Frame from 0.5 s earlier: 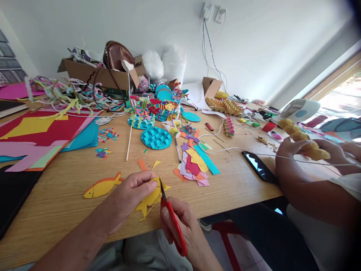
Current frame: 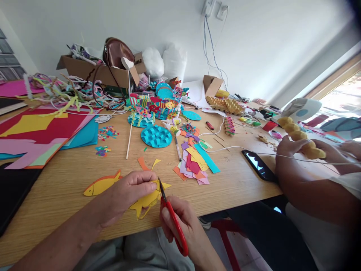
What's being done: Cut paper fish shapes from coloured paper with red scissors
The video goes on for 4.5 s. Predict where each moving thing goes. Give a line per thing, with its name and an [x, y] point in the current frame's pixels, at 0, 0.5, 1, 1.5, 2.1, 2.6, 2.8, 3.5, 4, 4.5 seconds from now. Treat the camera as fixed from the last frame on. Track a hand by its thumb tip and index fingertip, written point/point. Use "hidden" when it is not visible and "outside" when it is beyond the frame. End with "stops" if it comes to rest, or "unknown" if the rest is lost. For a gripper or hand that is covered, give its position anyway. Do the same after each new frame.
red scissors: [172, 215] [173, 220] [172, 220] [171, 216] [165, 186] [167, 169] [169, 167] [162, 209] stops
yellow paper fish cutout: [146, 198] [140, 201] [137, 201] [136, 198] [135, 194] [139, 176] [140, 167] [130, 161] [134, 163] [135, 165]
left hand: [159, 186]/[152, 196] [156, 192]/[150, 199] [155, 192]/[150, 199] [152, 190]/[145, 196] [149, 190]/[136, 194] [139, 167]/[139, 174] [144, 173]/[142, 183] [145, 167]/[147, 171] [148, 169]/[149, 173] [150, 170]/[151, 173]
right hand: [160, 205]/[167, 227] [157, 212]/[171, 234] [157, 212]/[172, 234] [158, 210]/[174, 230] [147, 197]/[158, 196] [151, 178]/[156, 173] [152, 172]/[158, 168] [150, 203]/[159, 219] [150, 200]/[161, 219] [151, 195]/[161, 221]

